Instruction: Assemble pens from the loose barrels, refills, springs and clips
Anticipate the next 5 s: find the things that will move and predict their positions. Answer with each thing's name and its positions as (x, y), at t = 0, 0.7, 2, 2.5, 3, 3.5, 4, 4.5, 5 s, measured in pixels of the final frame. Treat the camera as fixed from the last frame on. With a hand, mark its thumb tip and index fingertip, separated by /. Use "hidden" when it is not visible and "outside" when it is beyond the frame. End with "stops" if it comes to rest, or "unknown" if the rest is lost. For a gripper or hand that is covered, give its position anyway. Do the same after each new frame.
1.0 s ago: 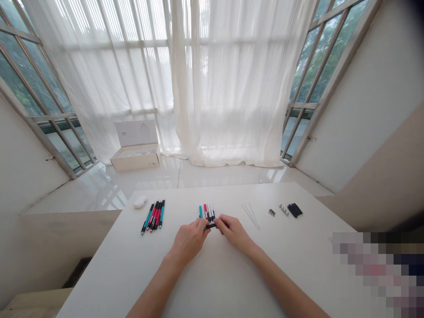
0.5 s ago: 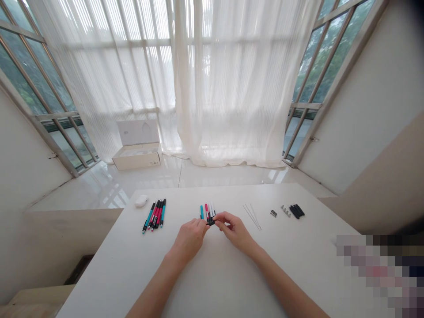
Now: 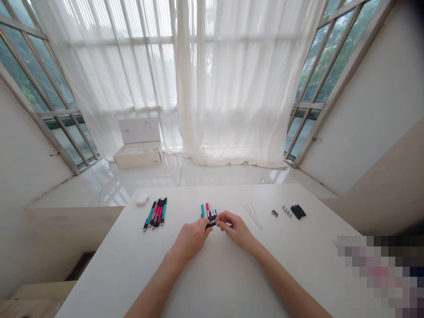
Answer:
teal pen barrel: (205, 226) hidden hidden hidden (208, 229) (209, 230) (211, 231) (206, 235) (207, 233)
black pen grip: (211, 224) (212, 221) (215, 225) (213, 227) (213, 228) (214, 228) (216, 229) stops
silver pen tip: (217, 223) (224, 217) (278, 208) (282, 207) stops
left hand: (210, 229)/(208, 229) (204, 228)/(214, 220) (211, 230)/(214, 226) (212, 231)/(211, 232) (213, 231)/(213, 229) (213, 233)/(214, 230) (212, 234)/(211, 238) (212, 233)/(209, 241) (212, 235)/(211, 234)
right hand: (216, 223)/(217, 224) (224, 217)/(223, 217) (277, 209)/(280, 212) (217, 227)/(220, 236) (219, 228)/(217, 229) (219, 227)/(219, 233) (221, 230)/(221, 232) (218, 231)/(218, 236) (218, 234)/(220, 236)

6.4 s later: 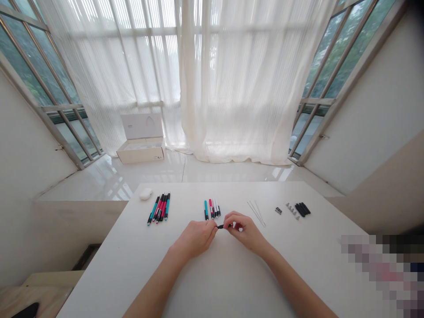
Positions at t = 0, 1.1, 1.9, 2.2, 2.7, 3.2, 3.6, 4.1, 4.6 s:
teal pen barrel: (215, 228) (199, 226) hidden hidden (199, 228) (199, 228) (200, 230) (200, 229) hidden
black pen grip: (221, 227) (223, 222) (305, 209) (304, 210) (304, 209) (308, 208) stops
small pen spring: hidden hidden hidden hidden (218, 224) (220, 226) (224, 227) (276, 211) (278, 210)
right hand: (227, 228)/(226, 232) (229, 219)/(226, 219) (308, 206)/(309, 209) (304, 211)/(306, 213) (305, 209)/(308, 213) (227, 226)/(225, 227) (228, 226)/(226, 229) (277, 211)/(276, 213) (234, 219)/(232, 218)

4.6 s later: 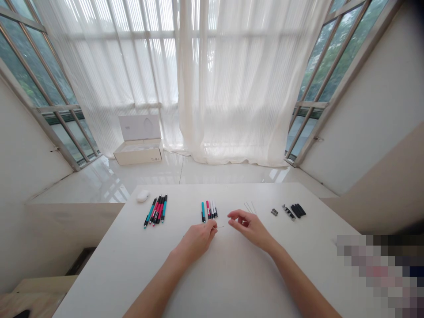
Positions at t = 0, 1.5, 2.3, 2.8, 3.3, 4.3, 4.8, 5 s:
teal pen barrel: hidden (197, 218) (208, 213) (196, 205) (198, 211) (203, 211) stops
teal pen barrel: (164, 212) (164, 212) (164, 212) (164, 212) (164, 212) (172, 211) (175, 210) (177, 214)
black pen grip: (166, 199) (166, 199) (166, 199) (166, 199) (166, 199) (172, 200) (177, 201) (183, 207)
thin pen refill: (221, 227) (257, 214) stops
left hand: (215, 231)/(216, 232) (199, 210)/(193, 206) (214, 218)/(210, 219) (197, 213)/(197, 210) (198, 216)/(199, 216) (171, 217)/(181, 214) (178, 216)/(181, 213) (175, 219)/(182, 211)
right hand: (231, 221)/(229, 219) (258, 208)/(258, 210) (218, 229)/(220, 236) (219, 228)/(218, 232) (221, 226)/(216, 216) (224, 226)/(218, 221) stops

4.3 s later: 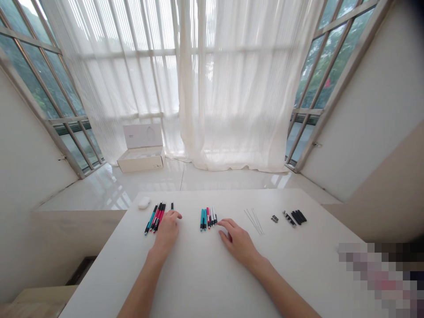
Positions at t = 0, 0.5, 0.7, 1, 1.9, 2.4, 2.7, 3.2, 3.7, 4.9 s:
teal pen barrel: (172, 217) (175, 217) (177, 221) (183, 221) (205, 235) (206, 239) (206, 241) hidden hidden hidden
black pen grip: (172, 207) (177, 208) (183, 213) (190, 216) (216, 235) (215, 235) (215, 240) (215, 236) (213, 232) (214, 238)
silver pen tip: hidden hidden (186, 211) (195, 212) hidden hidden hidden (218, 235) (233, 219) (292, 227)
left hand: (172, 224)/(181, 221) (178, 222)/(182, 220) (175, 226)/(182, 218) (184, 223)/(190, 218) (213, 238)/(211, 239) (210, 235)/(212, 236) (216, 245)/(212, 238) (211, 235)/(209, 241) (211, 237)/(212, 234) (212, 241)/(213, 241)
right hand: (223, 232)/(218, 227) (224, 231)/(218, 229) (224, 231)/(219, 230) (223, 228)/(219, 228) (220, 233)/(225, 245) (219, 232)/(220, 241) (219, 233)/(224, 246) (219, 237)/(218, 238) (235, 223)/(233, 221) (293, 227)/(296, 229)

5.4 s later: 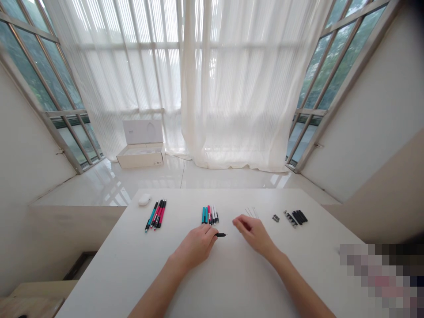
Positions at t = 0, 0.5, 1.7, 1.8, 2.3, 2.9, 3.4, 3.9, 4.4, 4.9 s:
teal pen barrel: hidden hidden (213, 237) (213, 236) (213, 237) (198, 232) (198, 233) stops
black pen grip: (221, 235) (220, 236) (218, 236) (219, 235) (220, 236) (224, 226) (239, 218) (291, 210) (300, 215) (301, 216)
left hand: (216, 238)/(219, 238) (215, 237)/(213, 240) (215, 239)/(214, 238) (216, 239)/(215, 238) (215, 239)/(215, 237) (212, 232)/(216, 228) (212, 232)/(213, 234) (213, 236)/(213, 237) stops
right hand: (236, 221)/(238, 229) (222, 233)/(225, 244) (222, 233)/(222, 238) (222, 233)/(222, 235) (223, 233)/(220, 238) (228, 227)/(228, 225) (243, 217)/(243, 218) (296, 213)/(297, 212) (299, 217)/(303, 220) (299, 213)/(301, 216)

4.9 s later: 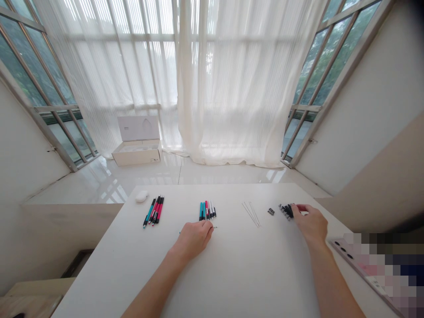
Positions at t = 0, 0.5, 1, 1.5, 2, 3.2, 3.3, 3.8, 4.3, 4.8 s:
teal pen barrel: (197, 230) (198, 231) (198, 232) (198, 232) (197, 232) (204, 220) (202, 218) (203, 218) stops
small pen spring: (215, 227) (218, 228) (218, 231) (269, 211) hidden hidden hidden hidden hidden hidden
thin pen refill: (214, 227) (216, 229) (216, 231) (218, 230) (219, 228) (251, 199) (253, 201) (256, 212) (256, 212) (254, 210)
left hand: (211, 230)/(210, 233) (213, 231)/(209, 235) (215, 232)/(209, 236) (211, 231)/(210, 236) (213, 231)/(209, 235) (209, 228)/(216, 227) (206, 226)/(215, 222) (211, 225)/(214, 221) (211, 226)/(215, 223) (212, 227)/(216, 225)
right hand: (293, 206)/(295, 209) (252, 206)/(249, 208) (224, 232)/(222, 235) (273, 213)/(273, 215) (254, 209)/(255, 212) (248, 204)/(247, 207) (255, 205)/(255, 208) (258, 213)/(259, 217) (255, 212)/(252, 213) (253, 212)/(254, 216)

